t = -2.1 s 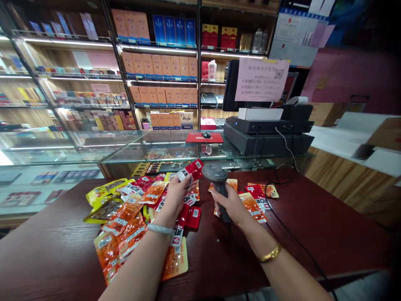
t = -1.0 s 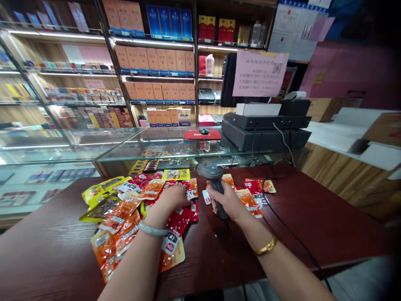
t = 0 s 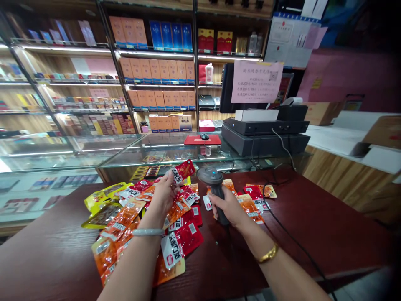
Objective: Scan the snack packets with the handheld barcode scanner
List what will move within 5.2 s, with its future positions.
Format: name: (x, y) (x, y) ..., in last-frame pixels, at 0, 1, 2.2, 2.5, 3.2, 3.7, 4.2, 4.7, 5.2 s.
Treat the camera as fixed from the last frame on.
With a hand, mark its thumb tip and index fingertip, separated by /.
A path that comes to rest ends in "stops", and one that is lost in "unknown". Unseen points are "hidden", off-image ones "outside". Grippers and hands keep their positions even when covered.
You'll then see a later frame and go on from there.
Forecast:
small red and white snack packet: (182, 172) (190, 170) hidden hidden hidden hidden hidden hidden hidden
small red and white snack packet: (189, 196) (189, 196) (189, 196) (188, 194) (193, 195) (183, 167) (192, 173) (193, 173) hidden
left hand: (179, 171)/(179, 173) (181, 184)/(190, 188) (186, 187)/(184, 181) (189, 198)/(175, 189) (194, 200)/(188, 201) (178, 172)/(177, 171) (188, 176)/(186, 172) (191, 177)/(187, 172) (209, 195)/(206, 176)

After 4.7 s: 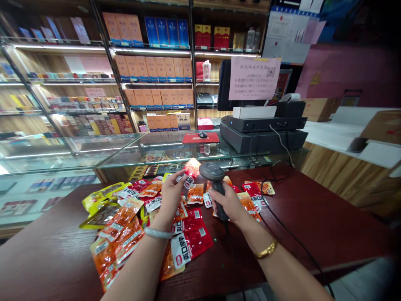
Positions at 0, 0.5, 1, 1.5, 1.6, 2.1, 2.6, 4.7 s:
small orange snack packet: (195, 194) (195, 193) (195, 192) (186, 174) (187, 174) (193, 178) (244, 192) (244, 192)
yellow snack packet: (177, 179) (177, 179) (177, 179) (177, 179) (177, 179) (177, 179) (177, 179) (198, 197)
left hand: (188, 175)/(186, 171) (207, 193)/(204, 175) (201, 197)/(188, 192) (193, 183)/(187, 182) (194, 183)/(187, 182) (203, 188)/(196, 183) (194, 188)/(192, 178) (197, 198)/(189, 187)

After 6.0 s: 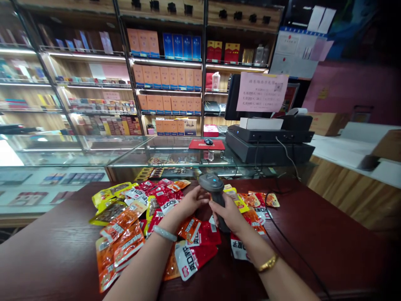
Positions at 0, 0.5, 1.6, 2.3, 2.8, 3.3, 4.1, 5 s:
small orange snack packet: (180, 185) (180, 185) (190, 176) (196, 178) (209, 214) stops
small red and white snack packet: hidden (193, 209) (193, 209) (193, 209) (193, 209) (195, 210) (184, 178) (200, 177)
left hand: (211, 200)/(209, 188) (183, 192)/(178, 183) (187, 184)/(183, 181) (194, 188)/(192, 184) (199, 200)/(199, 194) (199, 212)/(191, 203) (180, 176)/(174, 174) (200, 187)/(192, 183)

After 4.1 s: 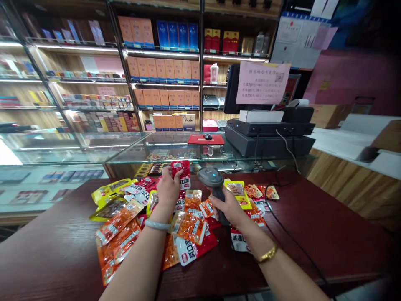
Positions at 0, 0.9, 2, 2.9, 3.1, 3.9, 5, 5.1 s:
handheld barcode scanner: (215, 187) (216, 187) (217, 186) (215, 188) (213, 189) (228, 189) (221, 222) (218, 224)
small red and white snack packet: (181, 173) (197, 172) hidden hidden hidden hidden hidden hidden
orange snack packet: (193, 199) (193, 199) (194, 196) (190, 179) (192, 178) (226, 194) stops
orange snack packet: (189, 227) (189, 227) (189, 227) (189, 227) (189, 227) (189, 227) (182, 189) (181, 188)
left hand: (178, 171)/(173, 170) (199, 182)/(192, 178) (193, 191)/(189, 190) (193, 181)/(189, 178) (194, 180)/(191, 178) (212, 192)/(209, 178) (181, 190)/(179, 193) (182, 188)/(178, 194)
right hand: (207, 197)/(210, 192) (208, 196)/(210, 192) (208, 196)/(214, 193) (207, 196)/(213, 194) (205, 199)/(211, 197) (220, 195)/(223, 194) (212, 235)/(218, 234) (208, 238)/(215, 236)

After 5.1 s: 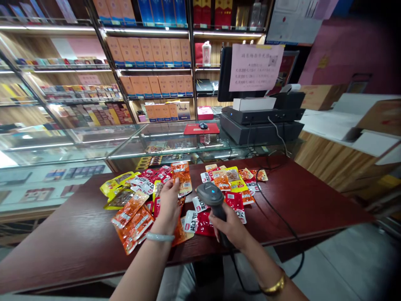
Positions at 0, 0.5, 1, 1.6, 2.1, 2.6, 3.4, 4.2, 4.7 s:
handheld barcode scanner: (214, 204) (215, 205) (223, 205) (232, 205) (229, 204) (233, 196) (202, 197) (215, 193) (214, 193)
orange snack packet: (181, 178) (191, 173) (251, 201) stops
large red and white snack packet: (200, 223) (200, 223) (200, 223) (203, 206) (203, 193) (218, 196) hidden hidden hidden
small red and white snack packet: hidden hidden hidden hidden hidden hidden (175, 175) (197, 179) hidden
left hand: (182, 178)/(179, 182) (193, 174)/(190, 179) (199, 206)/(196, 197) (199, 216)/(191, 212) (210, 202)/(200, 198) (226, 194)/(219, 184) (180, 183)/(171, 173) (201, 182)/(197, 185) (206, 182)/(206, 179)

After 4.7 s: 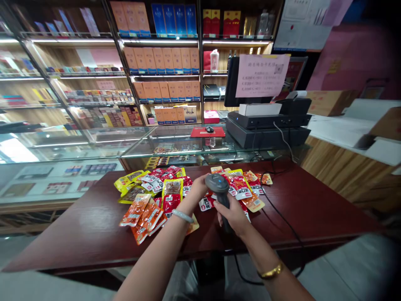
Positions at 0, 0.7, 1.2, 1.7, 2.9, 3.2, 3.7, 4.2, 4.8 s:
handheld barcode scanner: (219, 192) (211, 198) (210, 201) (202, 206) (221, 195) (218, 197) (214, 200) (222, 189) (229, 188)
red and white snack packet: (170, 205) (170, 205) (173, 207) (172, 204) (223, 202) (240, 201) (240, 201) hidden hidden
yellow snack packet: (172, 189) (172, 189) (172, 189) (172, 189) (172, 189) (182, 185) (184, 185) (201, 177) (216, 176)
left hand: (212, 182)/(212, 180) (169, 194)/(164, 198) (171, 205)/(164, 202) (168, 199)/(163, 202) (211, 184)/(209, 178) (187, 186)/(179, 184) (186, 189)/(176, 187) (198, 179)/(194, 182) (216, 181)/(211, 181)
right hand: (212, 202)/(217, 201) (204, 208)/(209, 205) (203, 211)/(207, 208) (197, 218)/(201, 213) (213, 204)/(217, 204) (211, 205)/(215, 205) (208, 208)/(210, 205) (215, 197)/(216, 194) (222, 194)/(222, 192)

